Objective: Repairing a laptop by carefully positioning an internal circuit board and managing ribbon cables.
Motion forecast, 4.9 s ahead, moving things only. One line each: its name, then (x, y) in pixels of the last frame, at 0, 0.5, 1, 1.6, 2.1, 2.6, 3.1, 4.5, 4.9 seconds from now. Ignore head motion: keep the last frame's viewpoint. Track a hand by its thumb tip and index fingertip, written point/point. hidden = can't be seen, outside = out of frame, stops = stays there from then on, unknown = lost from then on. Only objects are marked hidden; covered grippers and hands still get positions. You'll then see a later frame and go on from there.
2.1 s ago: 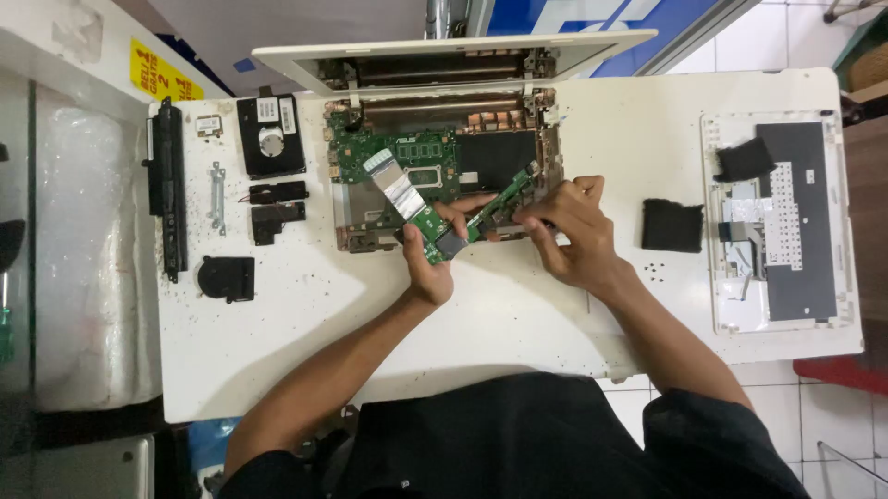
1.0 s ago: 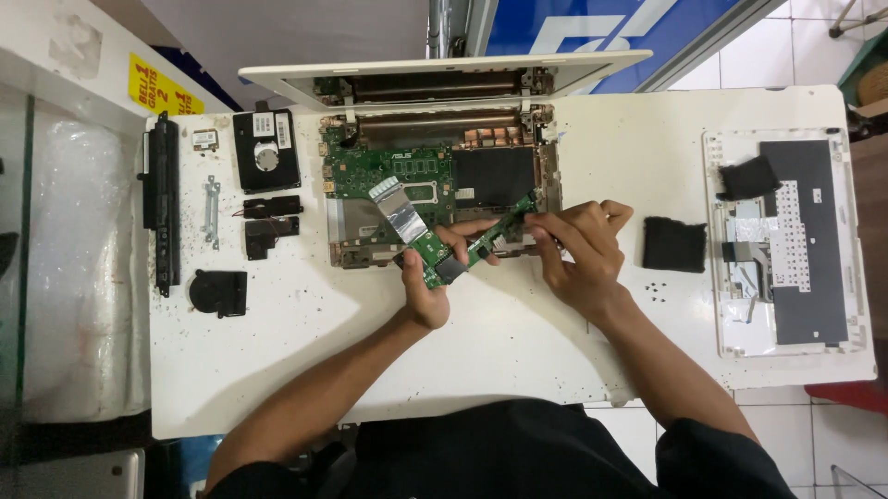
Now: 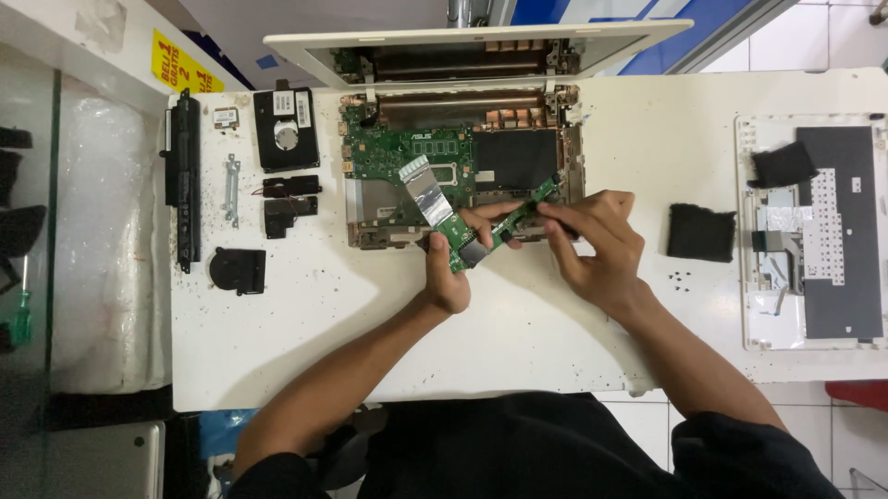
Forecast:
green circuit board with ribbon cable: (472, 245) (476, 257) (475, 258) (473, 259) (466, 253) (476, 260) (474, 258) (442, 256) (444, 252)
small black brush: (556, 219) (564, 234) (579, 212) (580, 223) (578, 226) (580, 219) (581, 214) (571, 229) (573, 227)
left hand: (431, 232)/(488, 251) (431, 244)/(490, 259) (424, 248)/(486, 259) (421, 249)/(484, 260) (410, 241)/(472, 253) (426, 247)/(487, 261) (423, 246)/(485, 260) (513, 251)/(493, 228) (519, 248)/(499, 217)
right hand: (548, 220)/(541, 212) (545, 230)/(537, 222) (565, 207)/(560, 195) (567, 219)/(553, 213) (566, 224)/(550, 215) (569, 217)/(551, 207) (566, 213)/(553, 203) (566, 241)/(555, 227) (573, 228)/(559, 215)

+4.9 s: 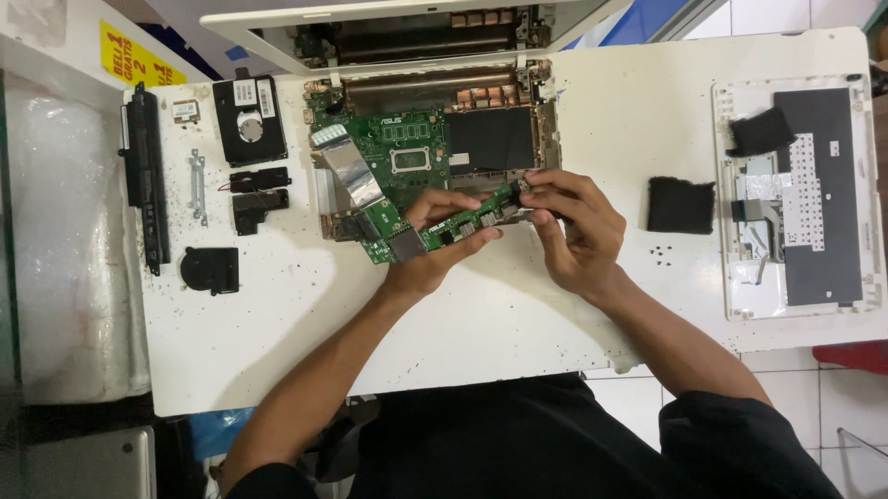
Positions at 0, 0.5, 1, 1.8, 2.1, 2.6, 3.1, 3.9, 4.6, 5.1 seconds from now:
green circuit board with ribbon cable: (413, 241) (412, 243) (413, 245) (423, 256) stops
small black brush: (541, 208) (550, 210) (554, 193) (566, 191) (558, 197) (554, 197) (545, 195) (553, 181) (544, 184) (536, 189)
left hand: (490, 233)/(468, 202) (492, 230)/(468, 212) (489, 227)/(462, 216) (505, 242)/(471, 231) (504, 245)/(471, 236) (503, 241)/(468, 233) (498, 237)/(463, 230) (506, 241)/(472, 233) (501, 238)/(465, 237) (498, 236)/(461, 234)
right hand: (540, 209)/(526, 196) (538, 211)/(529, 208) (553, 198)/(534, 181) (560, 183)/(541, 176) (559, 186)/(537, 183) (554, 187)/(530, 183) (545, 190)/(526, 185) (557, 167)/(529, 176) (548, 171)/(530, 172) (540, 181)/(523, 184)

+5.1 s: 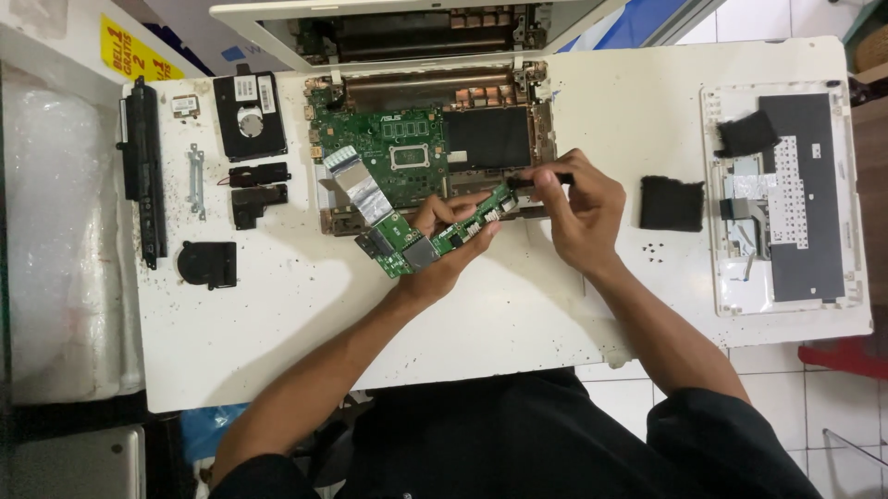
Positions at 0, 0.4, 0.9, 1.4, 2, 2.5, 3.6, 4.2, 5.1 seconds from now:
green circuit board with ribbon cable: (426, 249) (424, 246) (429, 242) (433, 246) (439, 262) (437, 258) (436, 252) stops
small black brush: (536, 180) (537, 185) (532, 196) (520, 211) (518, 229) (516, 212) (538, 193) (517, 210) (496, 243)
left hand: (498, 226)/(462, 225) (496, 223)/(461, 221) (498, 219)/(465, 220) (504, 224)/(471, 222) (506, 226)/(478, 231) (503, 224)/(474, 232) (501, 222)/(470, 222) (496, 220)/(468, 218) (501, 238)/(476, 208)
right hand: (540, 172)/(522, 175) (538, 180)/(524, 178) (516, 194)/(503, 195) (510, 207)/(498, 205) (503, 232)/(495, 228) (513, 215)/(498, 214) (527, 189)/(511, 181) (507, 209)/(493, 200) (478, 241)/(468, 233)

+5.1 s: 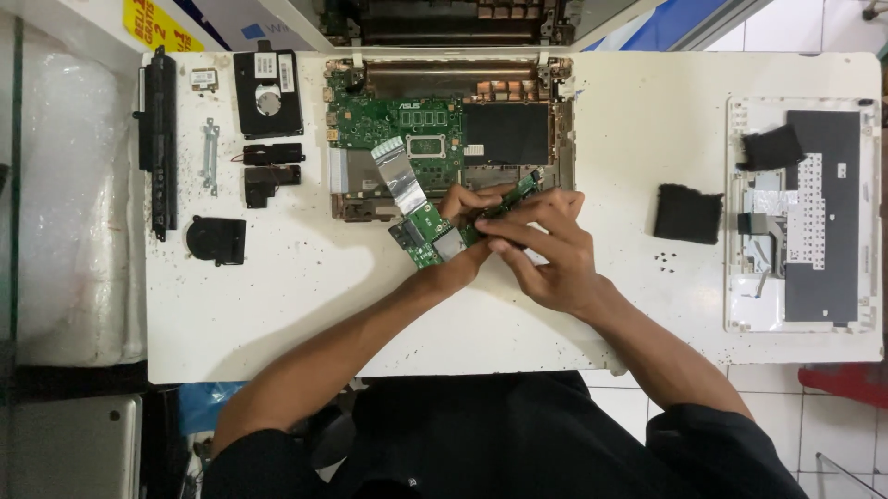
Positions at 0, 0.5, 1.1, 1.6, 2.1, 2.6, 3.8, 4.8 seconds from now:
green circuit board with ribbon cable: (451, 240) (453, 244) (454, 242) (453, 245) (453, 244) (454, 247) (441, 261) (450, 261)
small black brush: (511, 240) (509, 247) (514, 231) (531, 222) (537, 225) (554, 210) (567, 206) (575, 195)
left hand: (514, 236)/(490, 203) (506, 247)/(489, 218) (518, 229)/(491, 213) (520, 228)/(486, 214) (525, 230)/(490, 209) (519, 219)/(513, 217) (498, 238)/(501, 198) (517, 234)/(502, 233)
right hand: (493, 237)/(482, 228) (487, 248)/(479, 249) (498, 230)/(489, 226) (512, 218)/(502, 215) (516, 220)/(514, 228) (536, 205)/(531, 215) (559, 206)/(543, 200) (562, 186)/(547, 188)

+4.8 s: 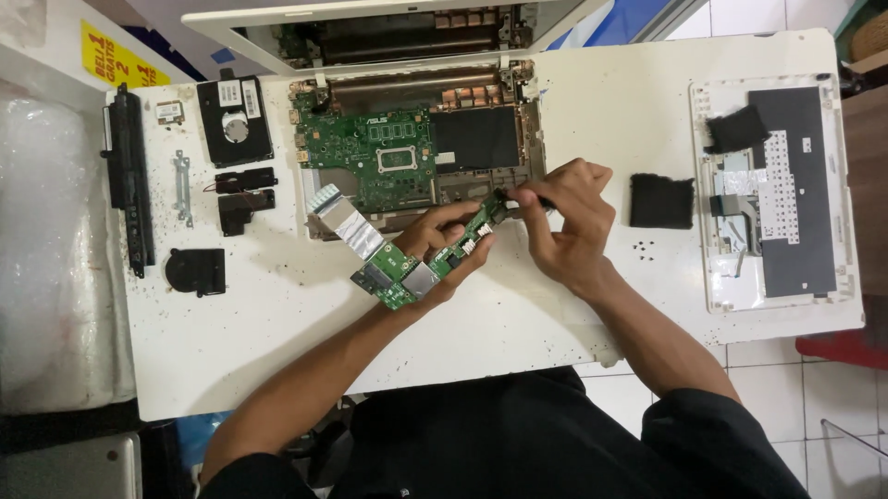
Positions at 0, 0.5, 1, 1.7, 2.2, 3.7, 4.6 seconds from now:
small black brush: (536, 201) (508, 227) (530, 203) (530, 193) (531, 199) (526, 204) (520, 216)
left hand: (487, 242)/(472, 242) (488, 240)/(476, 220) (501, 239)/(478, 244) (481, 241)/(475, 220) (476, 238)/(476, 205) (469, 246)/(467, 246) (491, 234)/(470, 230)
right hand: (521, 194)/(508, 196) (489, 224)/(480, 224) (519, 196)/(508, 197) (522, 185)/(512, 190) (521, 192)/(507, 194) (522, 196)/(507, 205) (497, 217)/(487, 225)

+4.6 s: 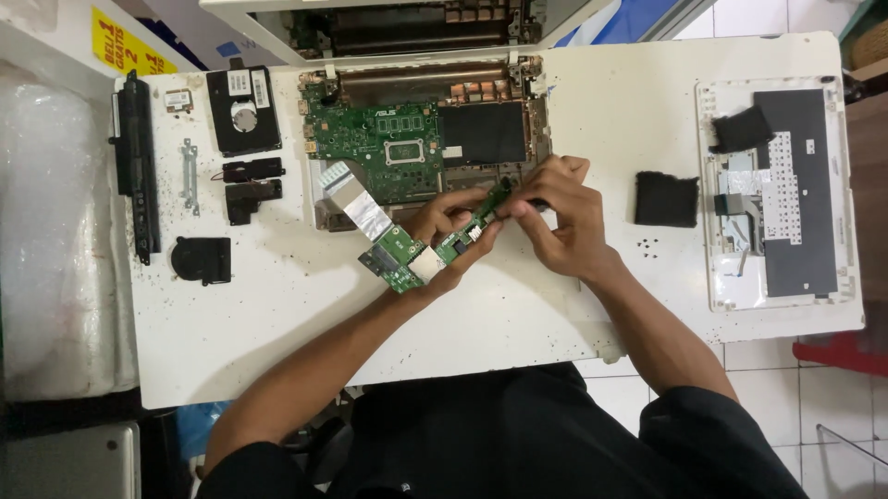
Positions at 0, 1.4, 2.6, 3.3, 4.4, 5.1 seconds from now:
small black brush: (531, 205) (513, 227) (493, 225) (500, 238) (477, 268) (471, 246)
left hand: (501, 224)/(480, 219) (501, 224)/(474, 229) (496, 233)/(464, 206) (495, 231)/(467, 204) (472, 253)/(462, 232) (486, 243)/(463, 227)
right hand: (509, 205)/(498, 213) (495, 221)/(484, 228) (483, 223)/(473, 220) (486, 240)/(475, 233) (461, 281)/(454, 266) (460, 255)/(450, 240)

